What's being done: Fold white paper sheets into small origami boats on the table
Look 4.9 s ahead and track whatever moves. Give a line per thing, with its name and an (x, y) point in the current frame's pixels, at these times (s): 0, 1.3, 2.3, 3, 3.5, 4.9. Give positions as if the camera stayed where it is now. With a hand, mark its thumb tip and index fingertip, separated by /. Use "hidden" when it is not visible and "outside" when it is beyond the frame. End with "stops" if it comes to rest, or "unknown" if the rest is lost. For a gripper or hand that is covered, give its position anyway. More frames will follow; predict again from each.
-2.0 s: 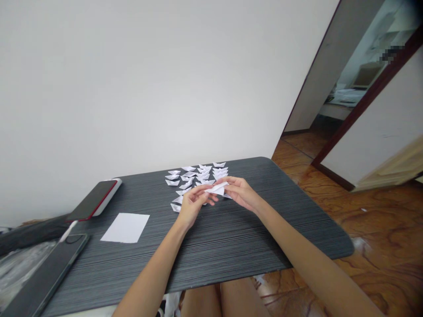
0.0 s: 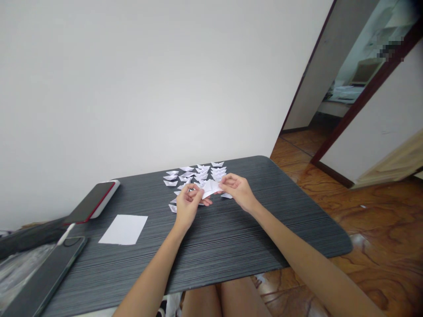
partly folded white origami paper: (210, 188) (214, 196) (212, 187) (217, 197) (215, 203) (213, 194)
left hand: (205, 191)/(200, 189) (210, 197)/(209, 196) (205, 192)/(205, 190) (208, 198)/(208, 198) (209, 203)/(208, 199) (203, 198)/(206, 199)
right hand: (219, 187)/(222, 184) (222, 196)/(219, 193) (221, 188)/(219, 186) (225, 192)/(223, 191) (220, 199)/(221, 201) (223, 195)/(220, 195)

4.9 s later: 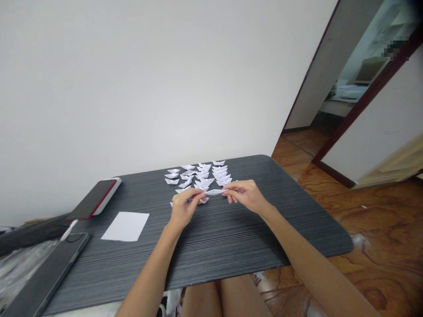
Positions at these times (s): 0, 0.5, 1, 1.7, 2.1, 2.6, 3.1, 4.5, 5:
left hand: (205, 196)/(208, 197) (206, 200)/(210, 198) (210, 207)/(216, 203) (217, 209)/(219, 189) (215, 201)/(217, 194) (215, 197)/(211, 190) (212, 200)/(209, 194) (211, 200)/(211, 199) (211, 202)/(213, 202)
right hand: (225, 193)/(222, 194) (226, 193)/(221, 194) (225, 193)/(219, 192) (217, 193)/(216, 194) (219, 195)/(213, 193) (221, 194)/(212, 188) (222, 202)/(210, 201) (215, 197)/(214, 190) (213, 204)/(213, 192)

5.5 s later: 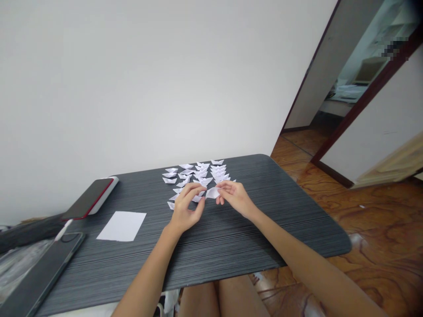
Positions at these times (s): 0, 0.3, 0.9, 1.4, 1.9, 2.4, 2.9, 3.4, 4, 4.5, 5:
partly folded white origami paper: (212, 193) (214, 194) (215, 197) (218, 200) (216, 196) (214, 195) (215, 197) (213, 200) (215, 196) (211, 193) (212, 192)
left hand: (204, 199)/(208, 192) (206, 200)/(211, 195) (210, 202)/(216, 191) (212, 201)/(220, 194) (210, 200)/(216, 192) (210, 195)/(213, 196) (212, 197)/(215, 199) (211, 196)/(214, 203) (213, 195)/(216, 202) (213, 195)/(213, 205) (214, 198)/(216, 206)
right hand: (216, 190)/(216, 190) (215, 191)/(214, 191) (214, 192)/(209, 192) (216, 190)/(210, 194) (214, 195)/(206, 187) (216, 198)/(215, 198) (216, 198)/(221, 201) (216, 200)/(216, 203) (218, 195)/(219, 196) stops

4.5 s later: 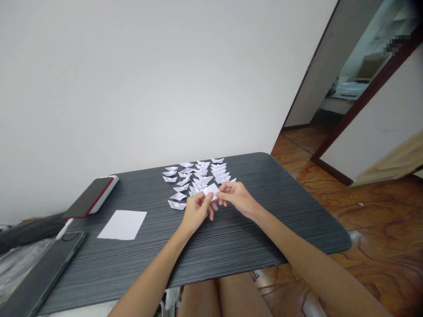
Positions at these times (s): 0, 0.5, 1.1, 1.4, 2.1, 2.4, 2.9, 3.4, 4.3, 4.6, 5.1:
partly folded white origami paper: (211, 191) (213, 190) (217, 199) (217, 204) (215, 194) (216, 193) (216, 194) (214, 193) (214, 193) (212, 194) (214, 198)
left hand: (214, 194)/(213, 204) (215, 197)/(217, 204) (217, 197)/(218, 210) (215, 197)/(212, 214) (212, 198)/(213, 192) (213, 198)/(215, 194) (210, 196)/(213, 196) (209, 196)/(209, 196) (208, 196)/(208, 194) (213, 199)/(212, 187) (213, 197)/(213, 192)
right hand: (215, 195)/(218, 196) (216, 193)/(220, 195) (215, 192)/(216, 197) (213, 196)/(213, 200) (220, 189)/(217, 189) (221, 193)/(215, 187) (221, 197)/(217, 192) (219, 196)/(218, 191) (219, 193)/(224, 192) (218, 196)/(225, 196) (215, 196)/(216, 192)

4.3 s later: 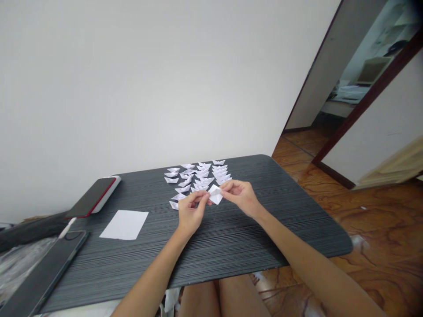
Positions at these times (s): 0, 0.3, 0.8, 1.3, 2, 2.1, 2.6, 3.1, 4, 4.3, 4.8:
left hand: (209, 197)/(209, 195) (215, 200)/(213, 188) (214, 199)/(214, 193) (208, 193)/(207, 187) (212, 198)/(213, 191) (213, 199)/(214, 192) (211, 199)/(212, 196) (211, 197)/(213, 195) (214, 196)/(219, 198) stops
right hand: (221, 194)/(225, 193) (219, 197)/(226, 198) (216, 197)/(217, 193) (217, 196)/(218, 193) (216, 195)/(216, 190) (216, 195)/(215, 191) (218, 191)/(220, 190) (218, 192)/(219, 191) (216, 199)/(215, 197) (217, 196)/(217, 198) (214, 200)/(215, 199)

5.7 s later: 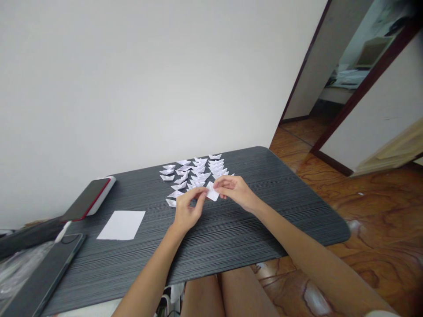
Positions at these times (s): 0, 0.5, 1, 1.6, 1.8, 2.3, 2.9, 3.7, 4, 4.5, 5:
left hand: (206, 195)/(209, 190) (209, 194)/(212, 195) (205, 194)/(207, 191) (208, 197)/(209, 188) (206, 196)/(209, 192) (208, 196)/(210, 193) (209, 197)/(212, 196) (210, 192)/(213, 199) (213, 197)/(212, 190) (213, 197)/(210, 190) (210, 195)/(205, 186)
right hand: (215, 190)/(213, 186) (214, 189)/(212, 193) (218, 192)/(210, 189) (215, 190)/(213, 188) (215, 189)/(214, 190) (216, 190)/(216, 192) (215, 189)/(216, 195) (214, 188)/(213, 190) (212, 192)/(209, 185) (212, 194)/(204, 193) (214, 192)/(206, 191)

